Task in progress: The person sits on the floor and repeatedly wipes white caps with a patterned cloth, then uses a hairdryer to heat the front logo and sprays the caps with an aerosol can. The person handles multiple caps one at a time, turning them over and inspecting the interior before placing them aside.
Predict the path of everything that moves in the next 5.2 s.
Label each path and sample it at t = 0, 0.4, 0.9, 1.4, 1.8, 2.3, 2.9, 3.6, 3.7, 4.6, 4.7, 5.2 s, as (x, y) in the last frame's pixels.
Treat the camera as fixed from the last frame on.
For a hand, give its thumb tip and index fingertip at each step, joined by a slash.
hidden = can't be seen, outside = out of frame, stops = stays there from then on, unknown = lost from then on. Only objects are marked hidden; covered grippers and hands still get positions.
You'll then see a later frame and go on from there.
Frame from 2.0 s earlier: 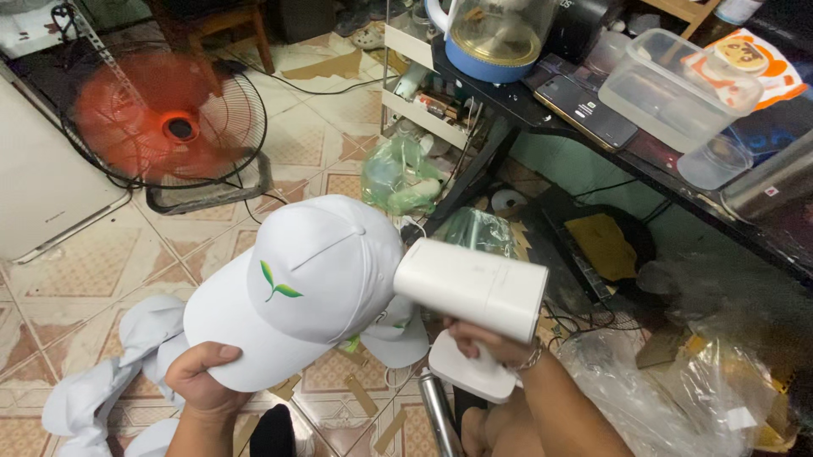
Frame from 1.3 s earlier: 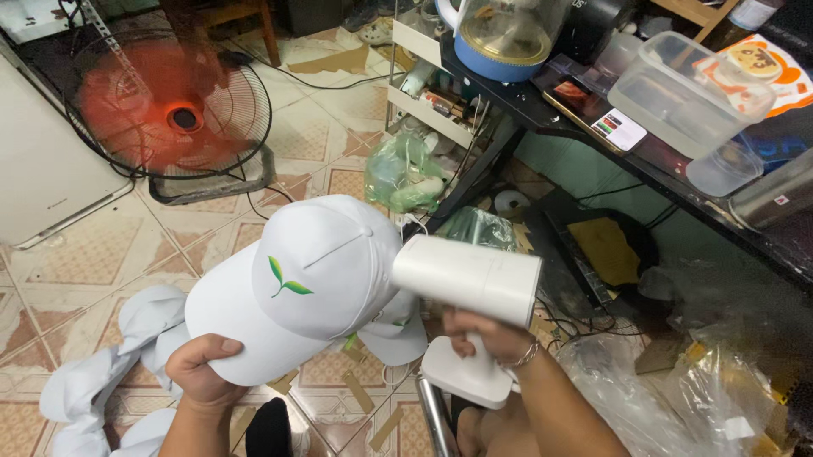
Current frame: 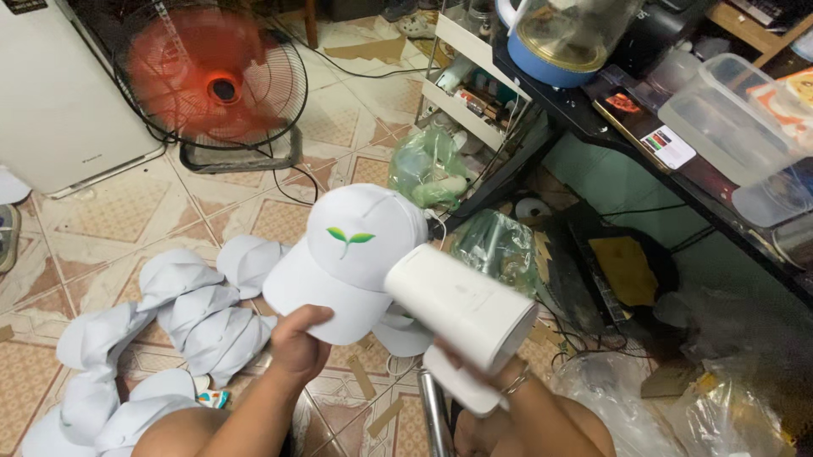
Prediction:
white cap with green sprout logo: (349, 258) (346, 260) (344, 260) (346, 256) (349, 265) (349, 274) (345, 284) (362, 291) (365, 290) (362, 305) (358, 303) (337, 338)
white handheld hairdryer: (460, 314) (446, 305) (430, 319) (441, 310) (458, 303) (470, 294) (474, 328) (455, 333) (467, 322) (436, 321) (417, 347) (456, 328)
green and brown patterned cloth: hidden hidden hidden hidden hidden hidden hidden (353, 253) (348, 254) (342, 277) (344, 277) (353, 288)
left hand: (324, 313)/(333, 271) (348, 322)/(351, 284) (343, 324)/(348, 285) (326, 304)/(336, 275) (337, 320)/(346, 313) (326, 332)/(334, 319) (293, 344)/(314, 312) (329, 352)/(343, 331) (328, 354)/(341, 330) (340, 350)/(353, 326) (336, 349)/(351, 328) (265, 376)/(302, 339)
right hand: (437, 322)/(432, 332) (422, 326)/(424, 332) (408, 340)/(411, 336) (402, 335)/(407, 343) (425, 330)/(430, 341) (442, 327)/(449, 335) (451, 357)/(454, 366) (439, 359)/(448, 374) (445, 354)/(450, 367) (433, 357)/(436, 338) (426, 371)/(425, 343) (462, 365)/(457, 364)

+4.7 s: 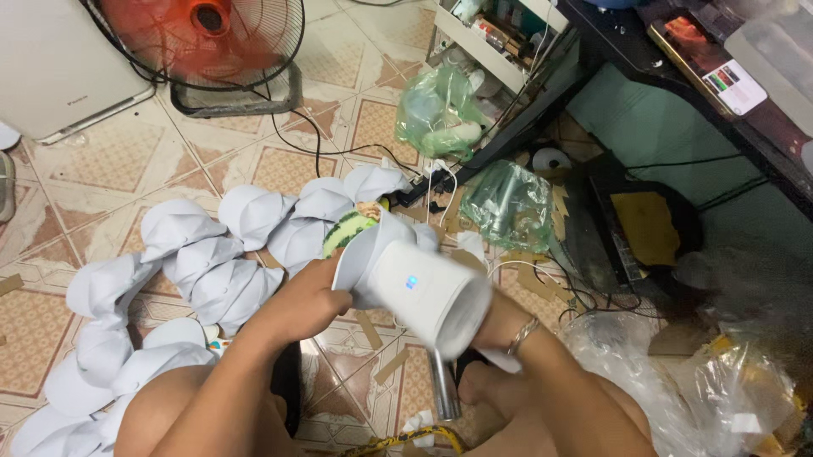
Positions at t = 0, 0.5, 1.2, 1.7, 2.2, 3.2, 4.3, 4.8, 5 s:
white cap with green sprout logo: (367, 254) (346, 289) (331, 359) (324, 373) (316, 373) (303, 335) (298, 283) (308, 255) (309, 253)
white handheld hairdryer: (428, 298) (468, 279) (465, 309) (453, 321) (465, 323) (491, 298) (506, 266) (502, 263) (502, 257)
green and brown patterned cloth: (352, 226) (361, 237) (365, 305) (357, 321) (363, 319) (352, 266) (331, 208) hidden hidden
left hand: (346, 301)/(360, 279) (273, 327)/(309, 289) (236, 362)/(271, 333) (232, 368)/(268, 347) (218, 371)/(254, 345) (174, 351)/(241, 289) (171, 313)/(228, 250) (214, 288)/(256, 232) (212, 286)/(255, 239)
right hand: (437, 322)/(436, 294) (474, 316)/(468, 314) (466, 302)/(463, 302) (459, 300)/(457, 300) (472, 304)/(470, 305) (484, 298)/(485, 300) (496, 277)/(498, 281) (494, 274)/(496, 277) (495, 268)/(498, 273)

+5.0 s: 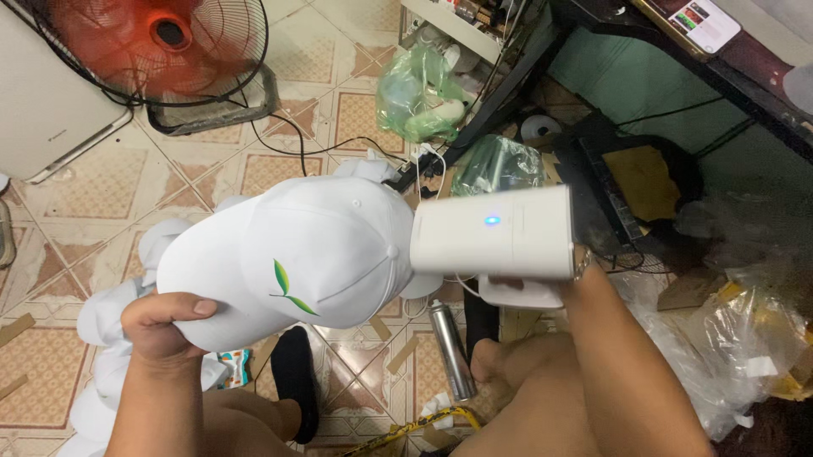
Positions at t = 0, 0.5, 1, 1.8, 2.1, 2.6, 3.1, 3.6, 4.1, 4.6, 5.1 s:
white cap with green sprout logo: (292, 258) (297, 248) (304, 230) (339, 223) (358, 225) (355, 227) (346, 216) (357, 207) (359, 231) (266, 202) (269, 183)
white handheld hairdryer: (493, 237) (503, 224) (498, 247) (492, 232) (476, 246) (496, 213) (452, 257) (464, 241) (479, 233) (444, 252) (365, 335)
green and brown patterned cloth: hidden hidden (365, 293) hidden hidden hidden hidden (310, 185) (309, 201) (321, 195) (334, 189)
left hand: (195, 304)/(235, 251) (200, 291)/(236, 243) (207, 286)/(246, 236) (292, 274)/(319, 226) (332, 280)/(348, 232) (331, 287)/(345, 234) (345, 286)/(348, 235) (360, 293)/(359, 259) (345, 318)/(352, 282) (241, 249)/(242, 209) (244, 210)/(246, 185)
right hand: (487, 249)/(490, 253) (491, 241)/(494, 245) (491, 249)/(496, 255) (476, 248)/(482, 255) (469, 253)/(475, 261) (473, 241)/(478, 250) (444, 274)/(448, 284) (447, 269)/(449, 268) (455, 269)/(459, 276) (423, 276)/(427, 276) (382, 343)/(380, 325)

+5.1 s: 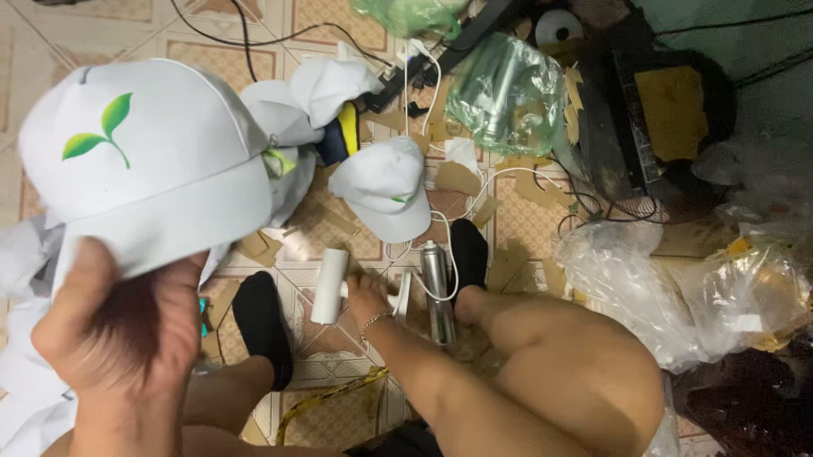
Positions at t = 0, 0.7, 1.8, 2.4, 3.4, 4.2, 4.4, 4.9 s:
white cap with green sprout logo: (150, 163) (265, 147) (299, 188) (290, 185) (313, 205) (284, 224) (281, 217) (289, 220)
white handheld hairdryer: (335, 287) (349, 320) stops
silver aerosol can: (438, 294) (420, 254) (646, 344) (461, 417) (576, 409) (503, 412) (499, 444) outside
green and brown patterned cloth: (280, 163) (371, 185) hidden (179, 154) hidden hidden hidden hidden
left hand: (94, 241)/(110, 160) (221, 240)/(232, 162) (298, 289)/(277, 197) (339, 305)/(322, 242) (348, 316)/(332, 255) (285, 320)/(273, 227) (276, 313)/(263, 224) (264, 325)/(265, 225)
right hand: (355, 293)/(353, 273) (408, 245)/(410, 240) (632, 228)/(738, 104) (374, 281)/(397, 206) (431, 217)/(484, 136) (404, 271)/(430, 186) (399, 294)/(417, 214) (419, 259)/(465, 185)

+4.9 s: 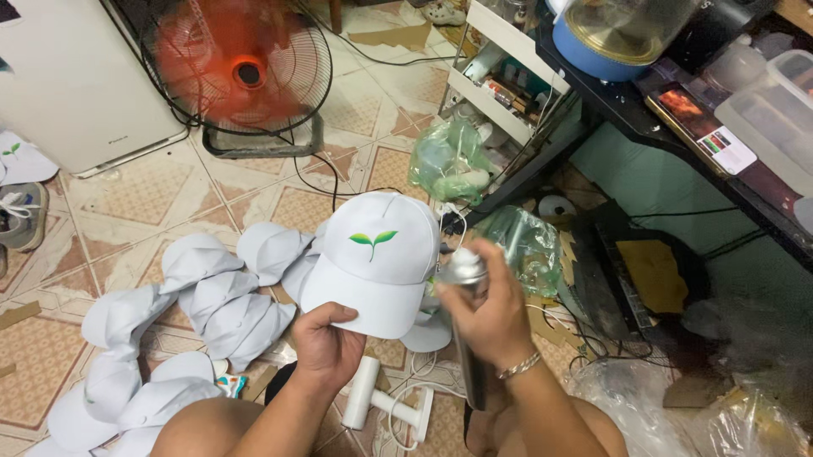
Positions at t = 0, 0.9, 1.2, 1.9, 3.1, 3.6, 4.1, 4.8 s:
white cap with green sprout logo: (373, 261) (341, 264) (375, 283) outside (527, 353) (388, 265) (198, 217) (257, 208)
silver aerosol can: (474, 328) (453, 452) (449, 415) stops
green and brown patterned cloth: hidden hidden hidden outside (376, 415) (405, 354) stops
left hand: (347, 312)/(358, 265) (335, 292)/(334, 263) (375, 288)/(374, 271) outside outside/(403, 427) (347, 313)/(343, 324) (189, 257)/(208, 263) (237, 260)/(253, 261)
right hand: (438, 287)/(464, 250) (459, 394)/(495, 392) (445, 317)/(459, 296) outside (562, 392)/(581, 376) (371, 377)/(373, 338) (251, 339)/(258, 338) (357, 365)/(359, 370)

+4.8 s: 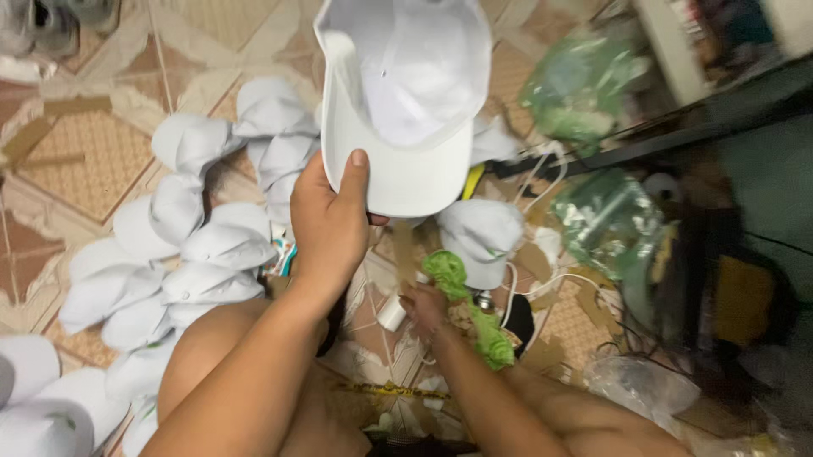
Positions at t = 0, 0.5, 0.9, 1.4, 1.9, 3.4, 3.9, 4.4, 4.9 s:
white cap with green sprout logo: (404, 95) (509, 419) outside outside outside outside outside outside outside
brown cardboard strip: (405, 258) (602, 454) outside outside outside outside outside outside outside
left hand: (359, 158)/(370, 161) outside/(423, 446) outside outside outside outside outside outside/(416, 414) outside/(423, 438)
right hand: (405, 282)/(404, 286) outside outside outside outside outside/(438, 456) outside outside outside

